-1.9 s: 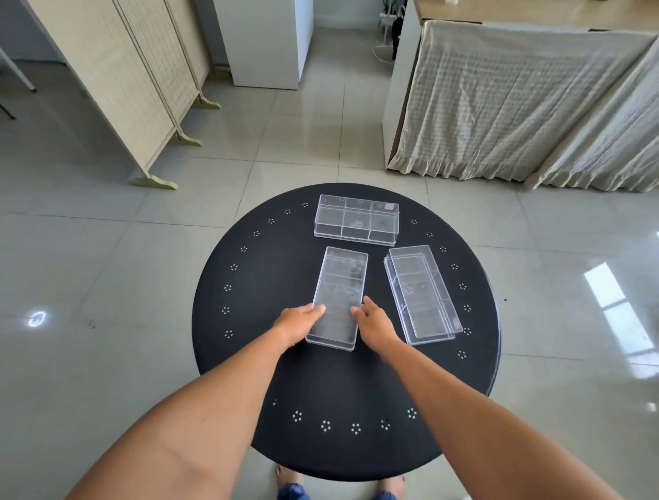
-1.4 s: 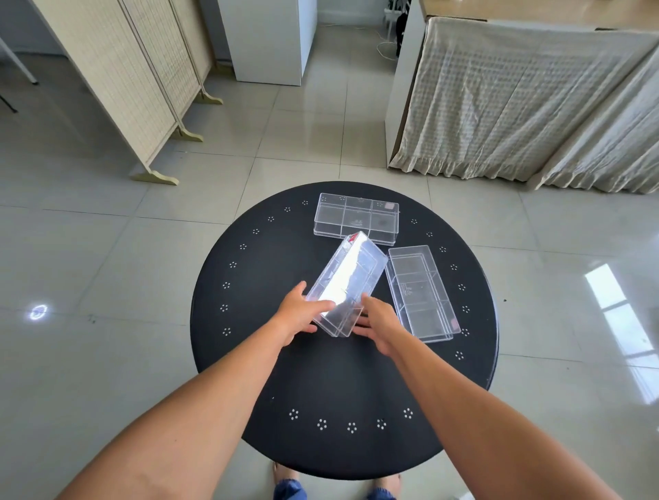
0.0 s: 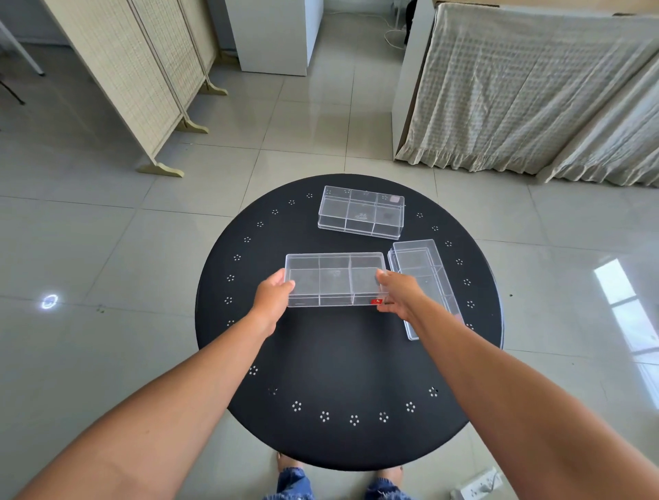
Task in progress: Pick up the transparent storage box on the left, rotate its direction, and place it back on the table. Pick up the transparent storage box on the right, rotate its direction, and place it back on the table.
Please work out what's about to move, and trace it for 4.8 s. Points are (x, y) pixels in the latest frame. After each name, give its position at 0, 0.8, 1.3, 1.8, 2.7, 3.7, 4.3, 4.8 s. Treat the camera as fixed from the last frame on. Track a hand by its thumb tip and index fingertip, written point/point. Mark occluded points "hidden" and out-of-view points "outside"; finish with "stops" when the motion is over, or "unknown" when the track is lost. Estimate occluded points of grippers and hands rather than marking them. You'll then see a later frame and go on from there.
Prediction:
clear plastic storage box: (336, 279) (334, 289) stops
clear plastic storage box: (424, 283) (424, 283) (424, 283) (424, 283) (466, 255) (445, 256) (439, 259) (439, 259)
left hand: (292, 286)/(305, 274) (290, 298)/(296, 277) (319, 257)/(330, 239) (389, 265)/(384, 240) (434, 248)/(431, 223) (414, 260)/(407, 256) (388, 221)/(390, 222) (338, 229)/(309, 194)
right hand: (376, 274)/(375, 279) (383, 293)/(386, 293) (427, 297)/(419, 290) (401, 333)/(465, 312) (516, 265)/(487, 284) (484, 267)/(483, 273) (476, 230)/(493, 222) (384, 236)/(396, 189)

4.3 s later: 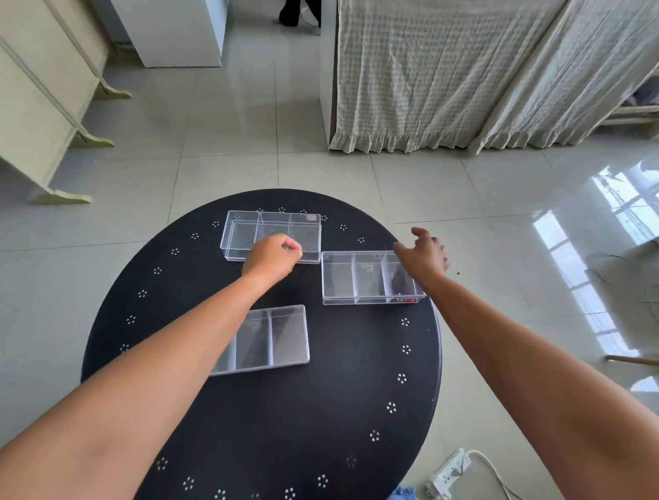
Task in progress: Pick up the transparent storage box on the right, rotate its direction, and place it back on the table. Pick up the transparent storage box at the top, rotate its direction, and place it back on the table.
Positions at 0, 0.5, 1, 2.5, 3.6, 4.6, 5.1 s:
clear plastic storage box: (255, 340) (255, 340) (255, 340) (255, 340) (251, 341) (156, 405) (157, 404)
clear plastic storage box: (272, 235) (271, 237) (251, 215) (270, 221) stops
left hand: (298, 252)/(301, 252) (248, 264)/(209, 226) (217, 242)/(192, 213) (235, 231)/(224, 225) (186, 351)/(182, 335) (91, 430)/(97, 407) (126, 377)/(130, 348)
right hand: (397, 244)/(415, 230) (302, 264)/(309, 206) (279, 206)/(281, 203) (307, 215)/(317, 227) (303, 332)/(314, 318) (205, 407)/(203, 390) (265, 350)/(279, 332)

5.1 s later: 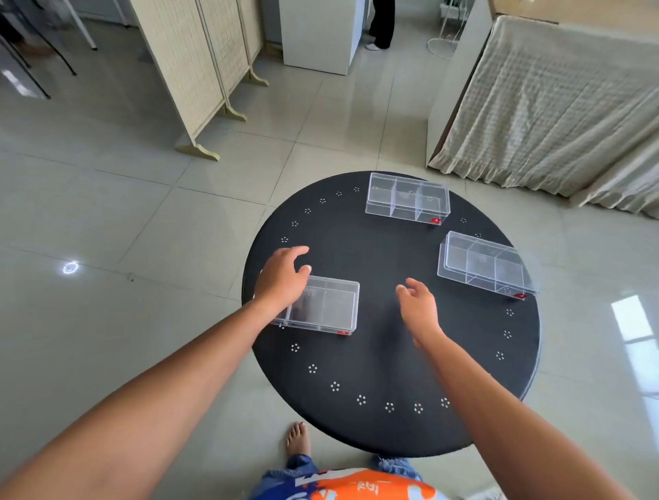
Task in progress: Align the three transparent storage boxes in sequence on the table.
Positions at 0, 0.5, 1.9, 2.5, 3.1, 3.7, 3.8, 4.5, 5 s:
clear plastic storage box: (486, 265) (485, 264) (331, 242) (317, 248) stops
clear plastic storage box: (408, 199) (408, 199) (408, 199) (408, 199) (410, 196) (402, 194) (391, 192) (335, 202) (335, 202)
left hand: (306, 266)/(307, 250) (435, 260)/(427, 246) (292, 237)/(285, 229) (281, 226)/(270, 211) (380, 195)/(365, 184) (375, 184)/(362, 179) (362, 184)/(352, 178) (299, 204)/(291, 189) (293, 202)/(294, 188)
right hand: (400, 287)/(406, 281) (532, 281)/(535, 272) (367, 257)/(364, 251) (373, 245)/(384, 242) (457, 209)/(465, 207) (435, 206)/(428, 206) (428, 206)/(417, 203) (373, 214)/(372, 212) (381, 218)/(372, 204)

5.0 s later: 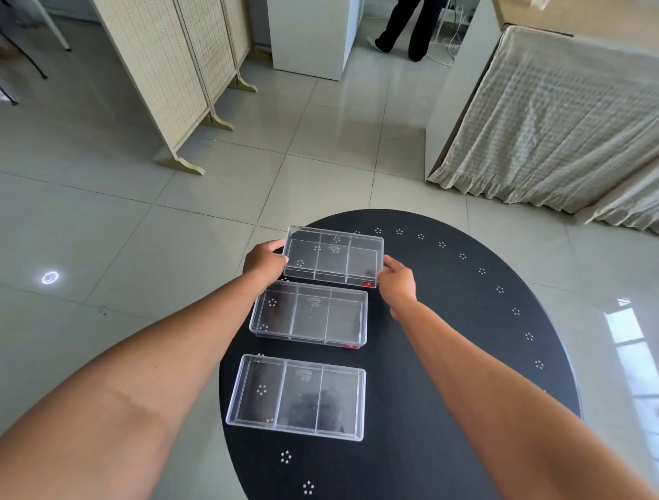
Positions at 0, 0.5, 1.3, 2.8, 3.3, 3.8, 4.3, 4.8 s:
clear plastic storage box: (297, 397) (297, 397) (297, 397) (297, 397) (297, 397) (298, 392) (317, 375) (320, 366)
clear plastic storage box: (310, 314) (310, 314) (312, 312) (327, 307) stops
left hand: (282, 258)/(283, 237) (282, 260)/(283, 238) (260, 307)/(248, 292) (272, 305)/(269, 288) (263, 314)/(258, 295) (251, 380)/(243, 363) (260, 363)/(261, 349) (262, 353)/(264, 339)
right hand: (389, 278)/(376, 258) (386, 277)/(381, 257) (363, 321)/(364, 314) (385, 327)/(370, 315) (381, 324)/(380, 324) (358, 410)/(364, 422) (379, 398)/(361, 392) (380, 385)/(366, 375)

